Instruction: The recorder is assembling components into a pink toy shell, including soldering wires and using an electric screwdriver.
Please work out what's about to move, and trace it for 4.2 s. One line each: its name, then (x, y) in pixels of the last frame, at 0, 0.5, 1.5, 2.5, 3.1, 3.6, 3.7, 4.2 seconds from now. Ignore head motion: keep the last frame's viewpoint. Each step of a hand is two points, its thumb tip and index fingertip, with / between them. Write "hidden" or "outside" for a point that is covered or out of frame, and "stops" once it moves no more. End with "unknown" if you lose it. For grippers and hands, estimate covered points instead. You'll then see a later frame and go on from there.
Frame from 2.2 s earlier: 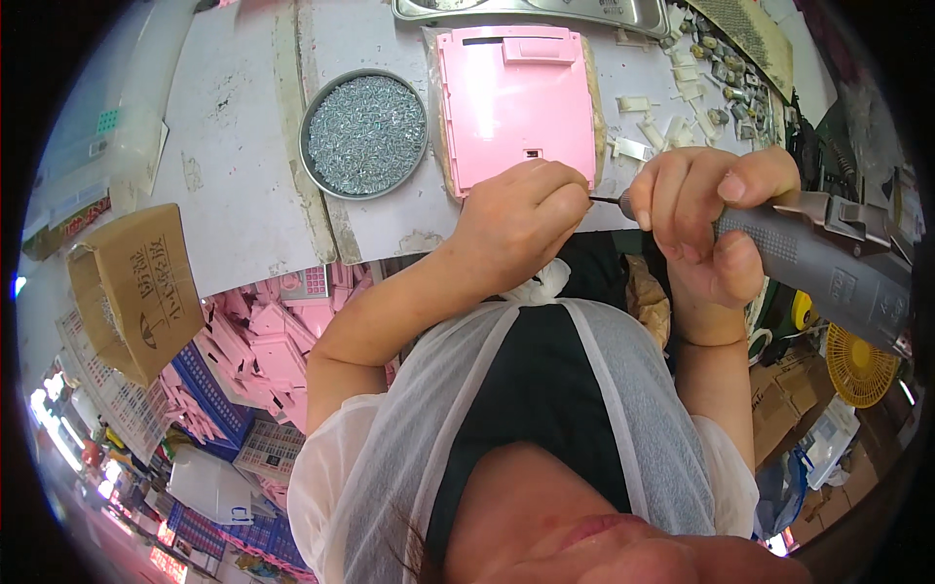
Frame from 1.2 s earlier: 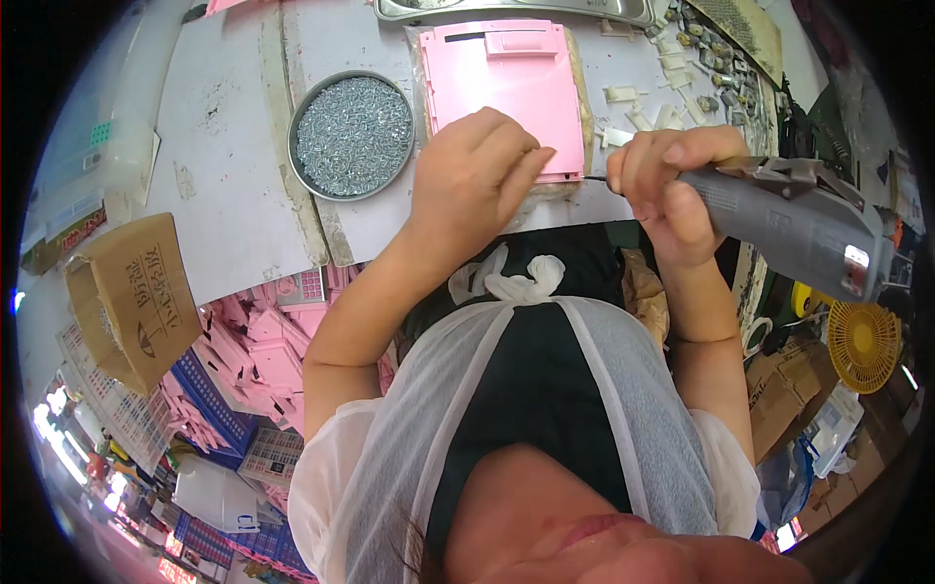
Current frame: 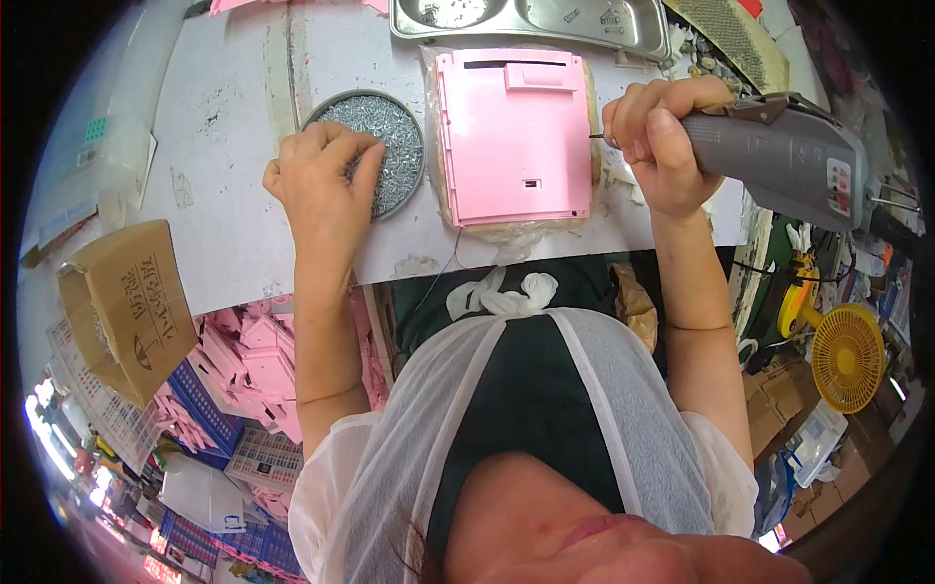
gray electric screwdriver: (760, 152) (812, 238) (818, 266) (772, 50) (810, 78) outside outside outside
left hand: (375, 145)/(365, 138) (500, 183)/(494, 174) (557, 202)/(541, 192) (530, 142)/(505, 151) (523, 141)/(528, 129) (431, 129)/(411, 109) (386, 144)/(372, 129) (423, 152)/(403, 147)
right hand: (645, 116)/(660, 105) (771, 241)/(755, 155) (759, 274)/(747, 174) (669, 22)/outside (707, 33)/outside outside outside outside

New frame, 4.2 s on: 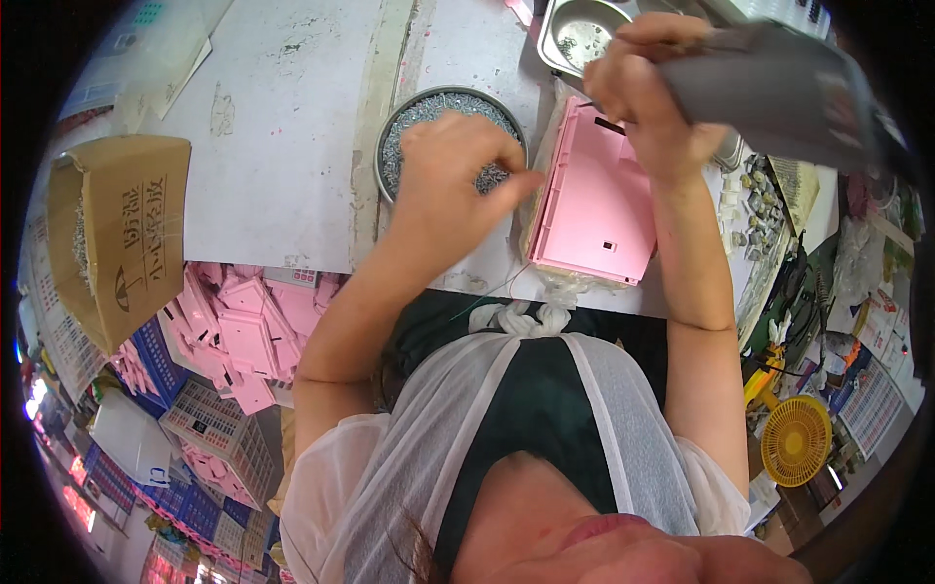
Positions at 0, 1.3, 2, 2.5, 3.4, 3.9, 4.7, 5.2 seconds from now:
gray electric screwdriver: (752, 88) (750, 147) (807, 274) (759, 283) (892, 285) (844, 111) (839, 119) (822, 144)
closed pink toy shell: (599, 194) (599, 194) (599, 194) (599, 194) (554, 206) (233, 384) (242, 343) (242, 343)
left hand: (525, 179)/(511, 168) (483, 147)/(471, 141) (556, 233)/(549, 221) (532, 256)/(533, 206) (534, 206)/(553, 128) (241, 391)/(244, 397) (304, 388)/(312, 401) (174, 403)/(151, 426)
right hand: (649, 69)/(645, 42) (602, 134)/(612, 122) (736, 304)/(715, 240) (623, 312)/(635, 256) (896, 350)/(899, 316) (844, 199)/(826, 163) (835, 178)/(813, 143) (800, 182)/(824, 116)

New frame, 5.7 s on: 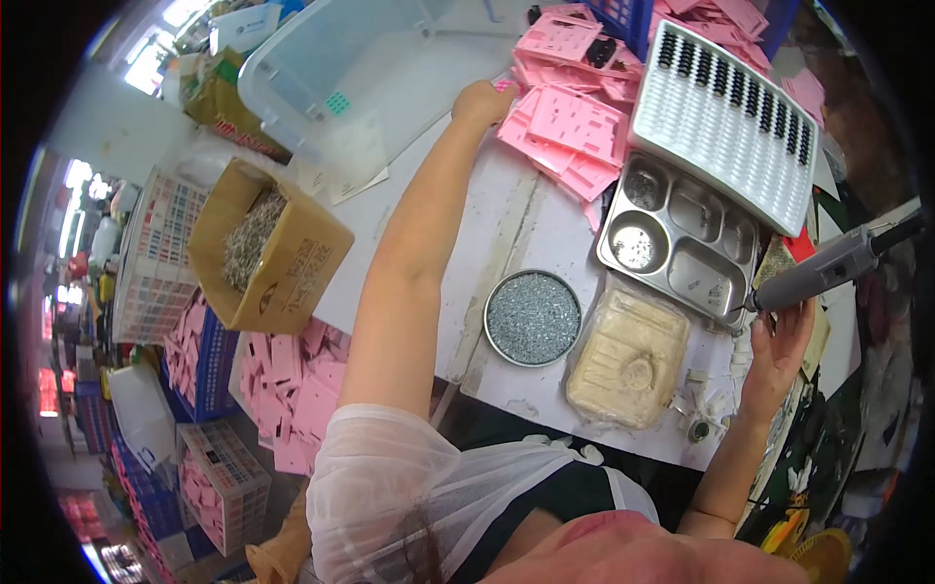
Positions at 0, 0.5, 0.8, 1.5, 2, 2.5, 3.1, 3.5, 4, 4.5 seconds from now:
gray electric screwdriver: (812, 273) (782, 197) stops
open pink toy shell with circuit board: (562, 39) (566, 34) (567, 22) (648, 387) (634, 356) stops
left hand: (516, 91)/(496, 98) (606, 59)/(604, 54) (555, 8)/(538, 0) (590, 442)/(606, 425) (578, 399)/(586, 388) (617, 412)/(624, 396) (601, 410)/(610, 404) (604, 410)/(620, 398) (601, 427)/(611, 417) (558, 420)/(555, 415)
right hand: (759, 321)/(806, 283) (749, 352)/(807, 320) (726, 354)/(756, 318) (689, 356)/(666, 356) (664, 346)/(676, 359) (650, 410)/(653, 397) (644, 428)/(647, 413) (657, 429)/(690, 382) (617, 429)/(625, 398) (580, 407)/(588, 391)

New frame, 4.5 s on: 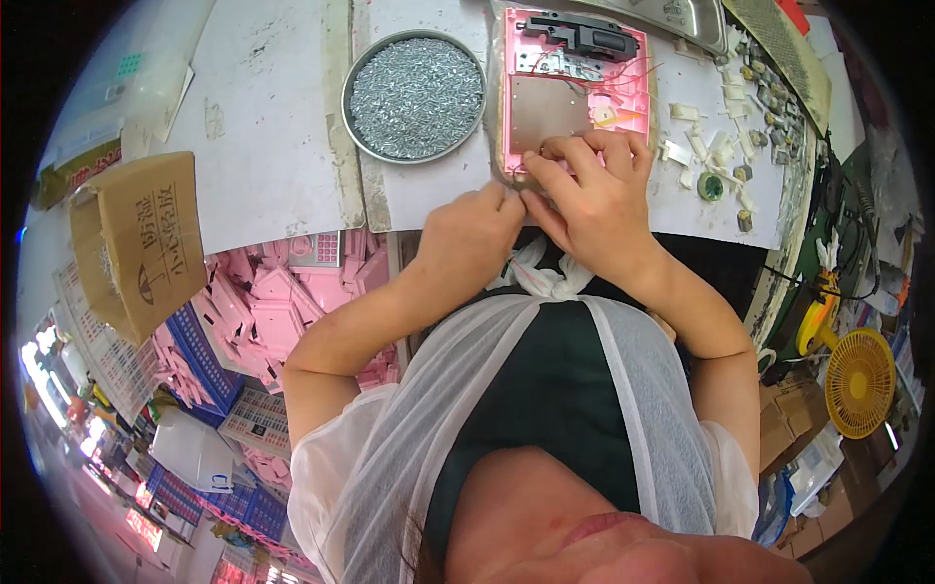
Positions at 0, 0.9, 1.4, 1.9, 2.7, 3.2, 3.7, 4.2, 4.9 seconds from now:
small round speaker: hidden hidden hidden (686, 134) (617, 143) stops
white plastic latch: hidden hidden hidden hidden (689, 111) (688, 111) (750, 74) (684, 155) (719, 140)
left hand: (515, 218)/(508, 212) (515, 188)/(543, 174) (510, 195)/(538, 179) (526, 190)/(553, 170) (527, 190)/(556, 173) (517, 190)/(538, 171) outside (610, 144)/(622, 151) (605, 119)/(590, 114)

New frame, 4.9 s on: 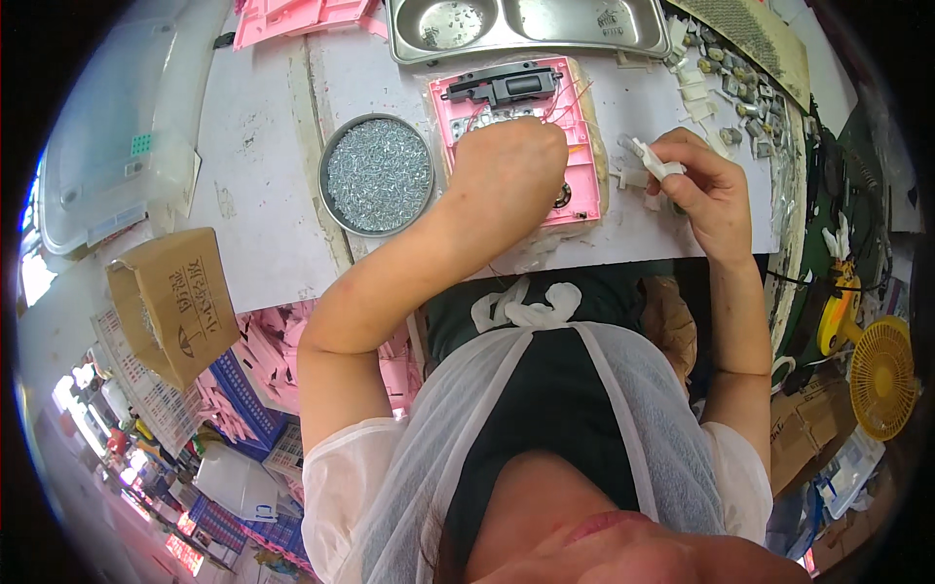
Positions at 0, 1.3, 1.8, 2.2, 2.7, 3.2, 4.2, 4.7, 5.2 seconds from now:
white plastic latch: (656, 161) (566, 155) stops
small metal motor: hidden hidden (675, 72) (698, 166) hidden hidden (627, 229) (598, 232) (591, 240)
left hand: (554, 160)/(538, 158) (530, 203)/(541, 183) (573, 173)/(567, 135) (700, 168)/(659, 169) outside (669, 21)/(663, 10) (583, 245)/(577, 207) (577, 243)/(569, 211) (562, 240)/(557, 225)
right hand: (659, 180)/(646, 151) (624, 141)/(616, 115) (680, 96)/(674, 73) (691, 186)/(708, 144) (758, 173)/(756, 162) (718, 209)/(721, 166) (630, 253)/(624, 194) (604, 243)/(606, 210) (592, 250)/(599, 226)

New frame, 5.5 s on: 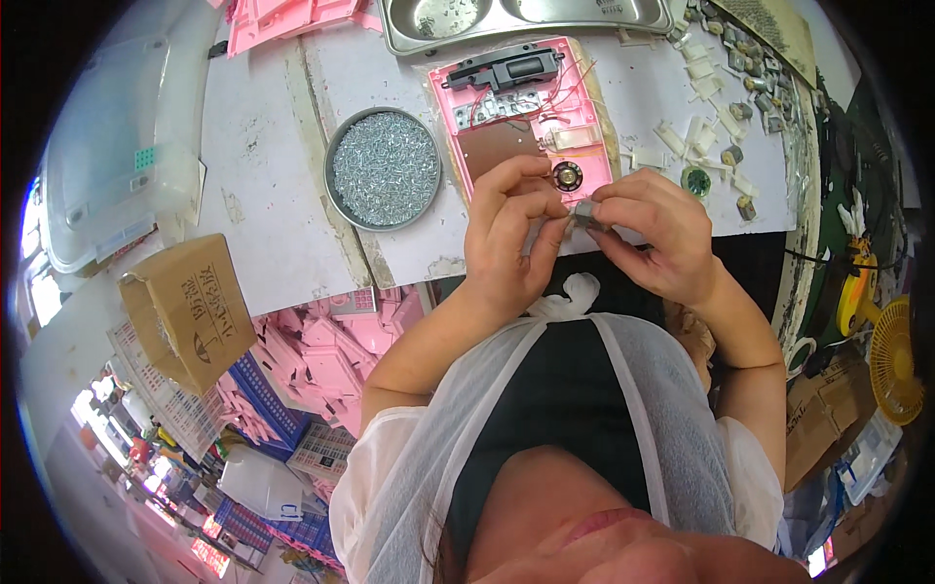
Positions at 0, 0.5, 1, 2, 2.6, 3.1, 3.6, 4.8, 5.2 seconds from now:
small metal motor: (586, 213) (598, 192) (626, 162) (563, 96) (568, 98) hidden hidden hidden (567, 98)
left hand: (557, 211)/(555, 202) (536, 161)/(534, 146) (557, 95)/(541, 88) (511, 107)/(500, 99) (519, 111)/(506, 102) (506, 96)/(499, 85) (534, 132)/(527, 118) (555, 117)/(554, 107) (557, 110)/(548, 95)
right hand: (597, 229)/(599, 209) (607, 211)/(609, 188) (638, 178)/(642, 154) (583, 89)/(582, 70) (586, 102)/(577, 78) (529, 109)/(530, 88) (567, 110)/(566, 95) (884, 180)/(879, 192) (870, 223)/(872, 206)

